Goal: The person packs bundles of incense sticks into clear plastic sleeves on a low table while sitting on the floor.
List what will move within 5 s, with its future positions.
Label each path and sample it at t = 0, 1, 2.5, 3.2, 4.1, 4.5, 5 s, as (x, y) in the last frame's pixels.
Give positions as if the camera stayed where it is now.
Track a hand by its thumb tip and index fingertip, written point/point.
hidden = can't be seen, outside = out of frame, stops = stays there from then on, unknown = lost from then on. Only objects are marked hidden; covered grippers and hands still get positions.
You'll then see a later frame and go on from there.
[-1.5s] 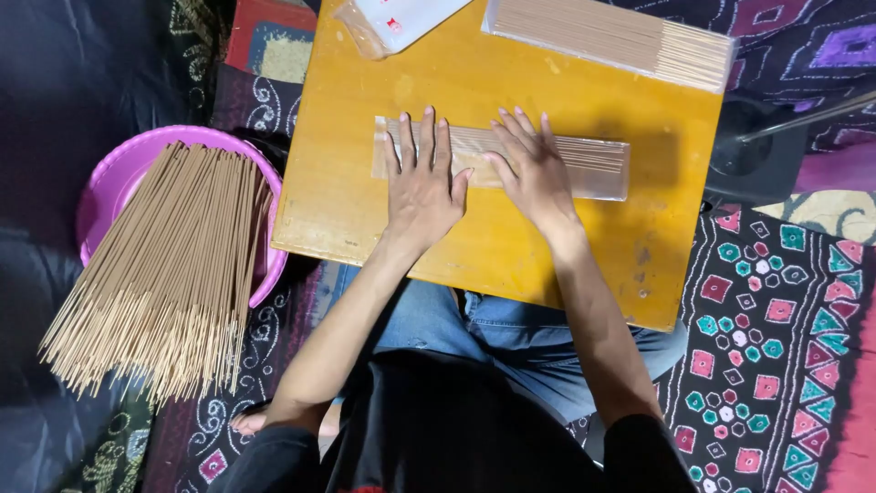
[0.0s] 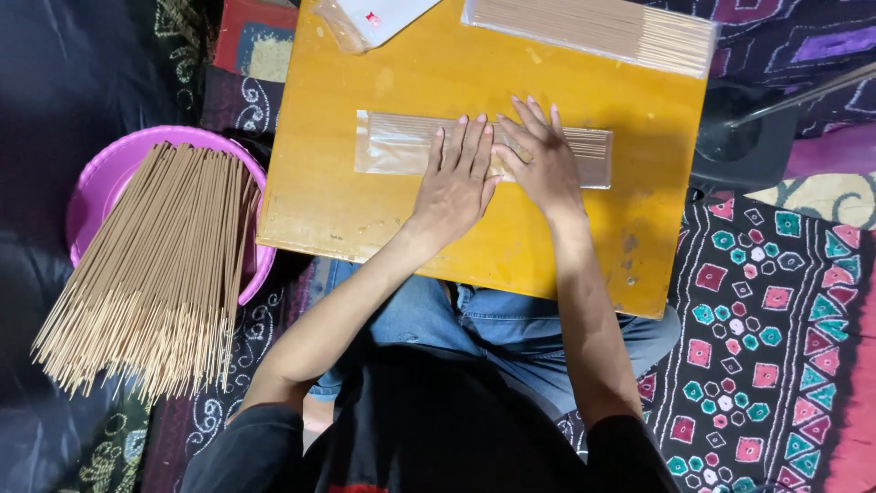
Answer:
clear plastic sleeve partly filled with incense sticks: (483, 151) (486, 149) (487, 150) (487, 150) (484, 148) (484, 150) (480, 176)
left hand: (497, 177)/(489, 130) (497, 180)/(490, 132) (429, 163)/(380, 114) (517, 177)/(494, 121) (485, 143)/(469, 89) (485, 149)/(467, 99) (486, 172)/(485, 126)
right hand: (494, 149)/(498, 117) (496, 172)/(509, 129) (517, 166)/(537, 129) (523, 162)/(536, 125) (508, 148)/(518, 107) (507, 151)/(512, 117) (505, 179)/(510, 146)

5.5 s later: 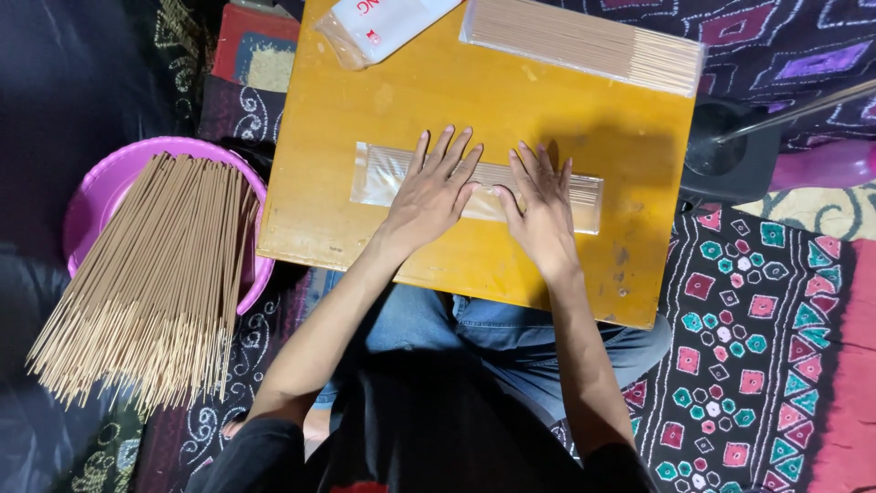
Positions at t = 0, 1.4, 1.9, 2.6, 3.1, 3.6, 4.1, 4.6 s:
left hand: (478, 186)/(482, 148) (477, 187)/(488, 164) (492, 166)/(491, 120) (409, 124)/(423, 73) (291, 116)/(329, 68) (285, 127)/(329, 100) (239, 222)/(258, 219) (148, 258)/(129, 250)
right hand: (496, 189)/(510, 153) (509, 189)/(530, 161) (515, 163)/(500, 124) (445, 144)/(415, 102) (361, 154)/(325, 103) (333, 116)/(336, 68) (271, 191)/(253, 181) (152, 223)/(139, 217)

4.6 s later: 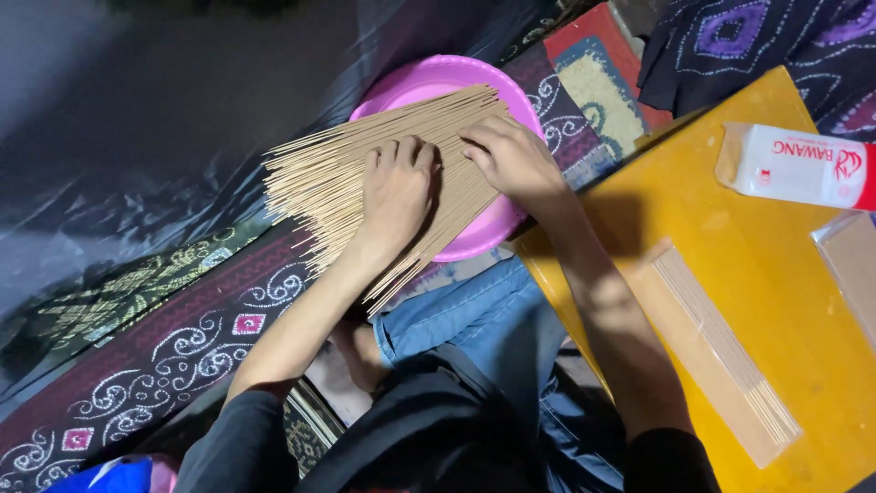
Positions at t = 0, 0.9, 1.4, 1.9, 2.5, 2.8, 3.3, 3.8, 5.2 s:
single incense stick: hidden hidden (417, 133) (485, 192) (750, 336) (854, 425) outside outside outside
left hand: (434, 171)/(428, 152) (402, 140)/(398, 135) (415, 142)/(412, 139) (490, 189)/(496, 167) (626, 251)/(654, 229) (699, 302)/(727, 284) (774, 390)/(791, 382) (801, 430)/(820, 421) (781, 438)/(772, 434)
right hand: (465, 150)/(459, 136) (441, 123)/(449, 123) (455, 115)/(455, 119) (514, 149)/(508, 147) (670, 266)/(678, 270) (752, 343)/(766, 348) (819, 438)/(829, 449) (838, 481)/(839, 477) outside

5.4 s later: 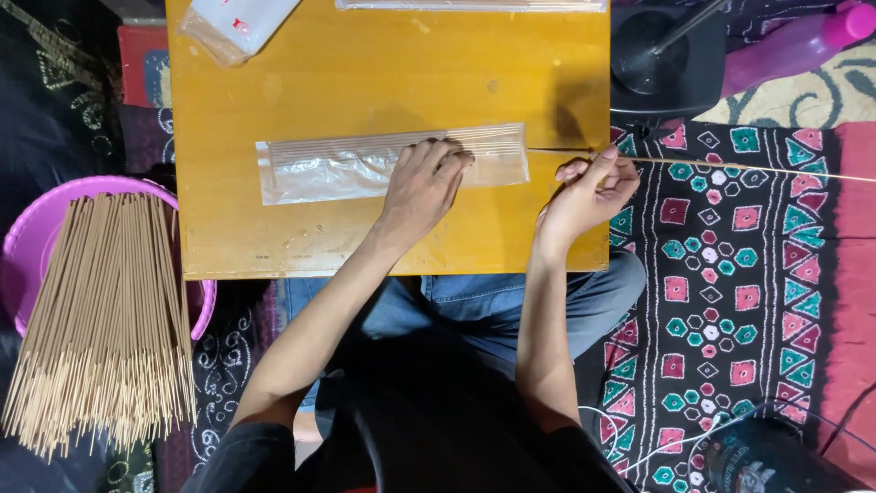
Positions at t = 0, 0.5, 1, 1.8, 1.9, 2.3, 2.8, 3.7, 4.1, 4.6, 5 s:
single incense stick: (702, 163) (691, 159) (641, 134) (594, 151) (586, 149) (579, 155) (568, 158) (537, 152) (535, 153) (518, 154) (506, 155)
left hand: (466, 163)/(460, 169) (467, 164)/(461, 168) (468, 166)/(464, 166) (436, 171)/(432, 144) (437, 168)/(435, 144) (433, 171)/(436, 171) (443, 180)/(447, 187) stops
right hand: (613, 152)/(615, 158) (610, 151)/(609, 157) (568, 143)/(578, 147) (571, 149)/(565, 149) (557, 147)/(558, 151) (549, 158)/(555, 163) (536, 159)/(542, 163) (556, 150)/(582, 136) (596, 149)/(579, 140) (577, 150)/(645, 148) (569, 152)/(640, 145)

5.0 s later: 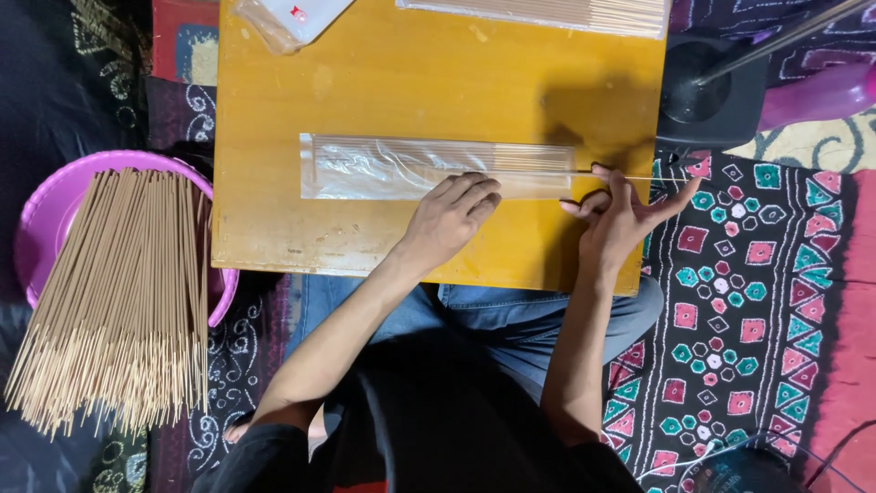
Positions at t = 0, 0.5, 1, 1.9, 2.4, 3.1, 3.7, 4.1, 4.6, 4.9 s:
single incense stick: (550, 171) (473, 165) (445, 165) hidden hidden hidden hidden hidden hidden hidden
left hand: (490, 195)/(494, 200) (492, 193)/(496, 199) (492, 193)/(495, 200) (491, 194)/(494, 198) (493, 194)/(492, 199) (483, 200)/(491, 196) (422, 187)/(420, 175) (423, 187)/(421, 175) (424, 186)/(424, 147) (426, 188)/(427, 147)
right hand: (617, 175)/(689, 176) (632, 174)/(606, 170) (588, 169)/(572, 176) (587, 169)/(586, 160) (593, 158)/(595, 145) (602, 168)/(608, 156) (463, 177)/(467, 171) (451, 182)/(458, 159) (462, 168)/(462, 144) (461, 171)/(464, 143)

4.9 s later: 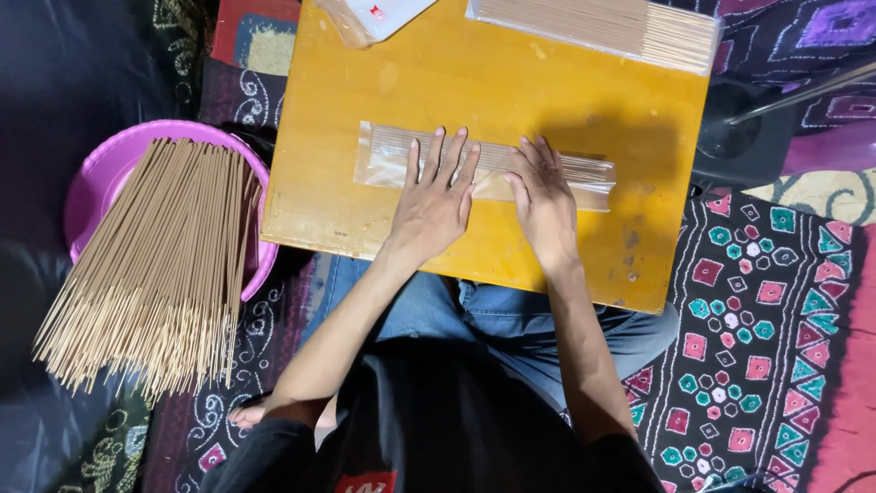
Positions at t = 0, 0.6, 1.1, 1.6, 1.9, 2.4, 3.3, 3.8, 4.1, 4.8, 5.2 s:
left hand: (472, 187)/(477, 148) (470, 187)/(477, 148) (472, 187)/(478, 147) (472, 187)/(479, 147) (470, 184)/(470, 139) (490, 164)/(467, 109) (489, 166)/(459, 106) (447, 167)/(442, 94) (442, 169)/(442, 96) (445, 167)/(456, 104) (441, 172)/(471, 147)
right hand: (506, 175)/(513, 149) (584, 193)/(662, 189) (571, 189)/(600, 167) (497, 173)/(514, 130) (499, 173)/(514, 133) (504, 173)/(516, 132) (501, 174)/(511, 135) (505, 171)/(522, 127) (504, 173)/(526, 120) (476, 169)/(494, 119) (499, 177)/(525, 125)

